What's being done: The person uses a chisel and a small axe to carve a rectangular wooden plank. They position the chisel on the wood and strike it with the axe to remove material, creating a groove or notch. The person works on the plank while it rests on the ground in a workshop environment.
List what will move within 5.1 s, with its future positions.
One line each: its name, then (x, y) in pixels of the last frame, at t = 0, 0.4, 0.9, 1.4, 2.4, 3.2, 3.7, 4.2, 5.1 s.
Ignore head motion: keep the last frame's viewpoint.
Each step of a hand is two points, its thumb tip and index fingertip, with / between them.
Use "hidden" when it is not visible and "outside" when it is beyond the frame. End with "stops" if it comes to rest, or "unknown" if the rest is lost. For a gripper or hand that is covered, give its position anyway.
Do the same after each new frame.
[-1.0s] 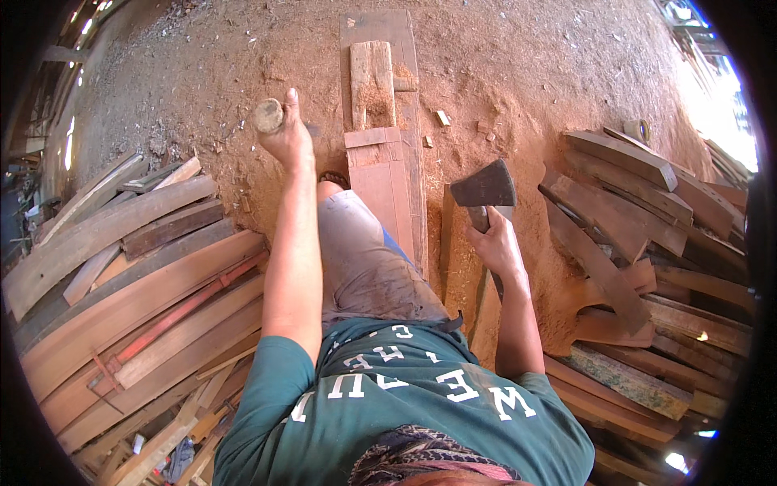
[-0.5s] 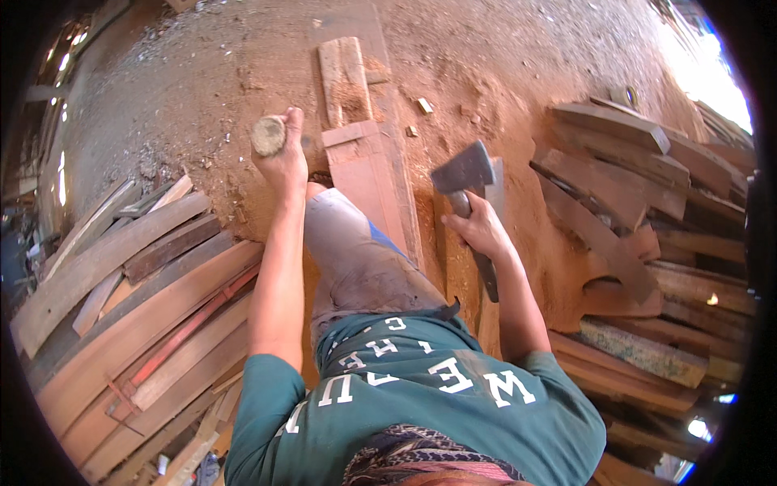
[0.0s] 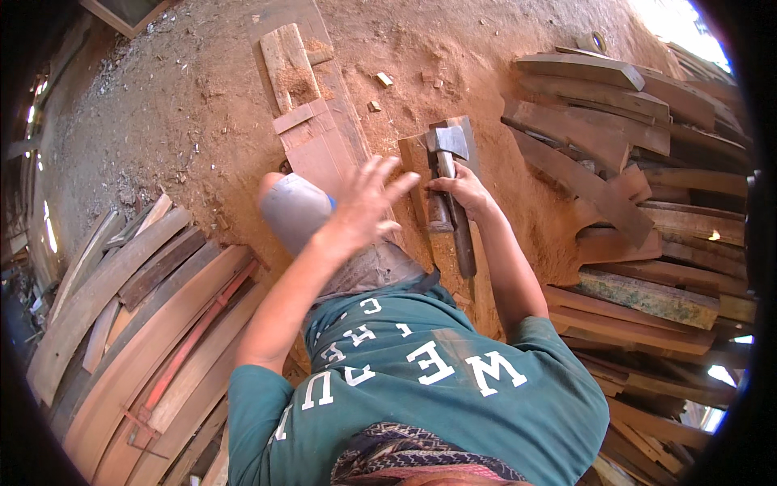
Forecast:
small axe with dark handle: (452, 170) (449, 194) (439, 177) (439, 177) (437, 173) (438, 176) (436, 176) (373, 174) (217, 257)
left hand: (394, 217)/(413, 177) (229, 261)/(215, 238) (272, 314)/(261, 303) (296, 319)/(284, 311) (303, 328)/(294, 321) (301, 328)/(293, 320) (305, 315)/(300, 310) (310, 308)/(307, 304) (323, 335)/(325, 330)
right hand: (433, 180)/(434, 170) (441, 212)/(447, 201) (434, 194)/(442, 186) (436, 196)/(446, 185) (430, 190)/(445, 176) (431, 186)/(441, 184) (430, 188)/(436, 190) (373, 190)/(382, 184) (230, 253)/(225, 249)

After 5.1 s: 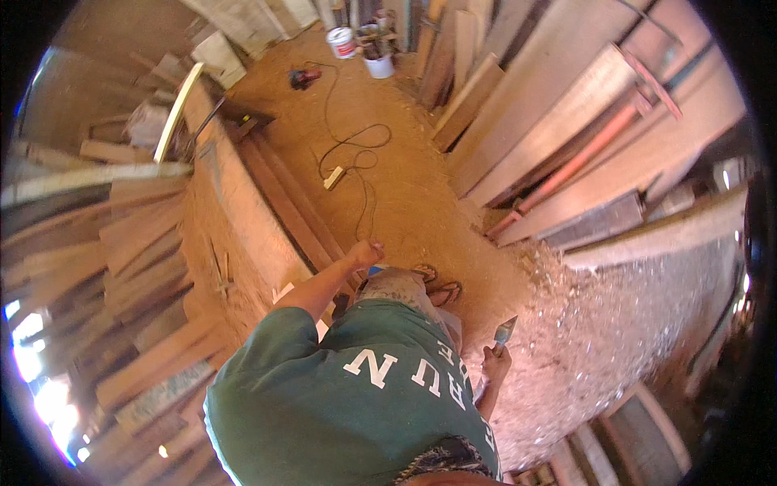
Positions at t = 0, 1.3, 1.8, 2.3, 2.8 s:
small axe with dark handle: (501, 339) (479, 234) (490, 233) (491, 247) (508, 295)
small dark grey sharpening stone: hidden hidden (298, 305) (286, 311) (226, 320)
left hand: (382, 256)/(382, 256) (324, 234)/(327, 229) (309, 317)/(308, 323) (294, 317)/(296, 322) (235, 318)/(232, 314)
right hand: (487, 348)/(490, 355) (475, 248)/(476, 250) (490, 248)/(491, 246) (486, 264)/(489, 262) (498, 306)/(499, 308)

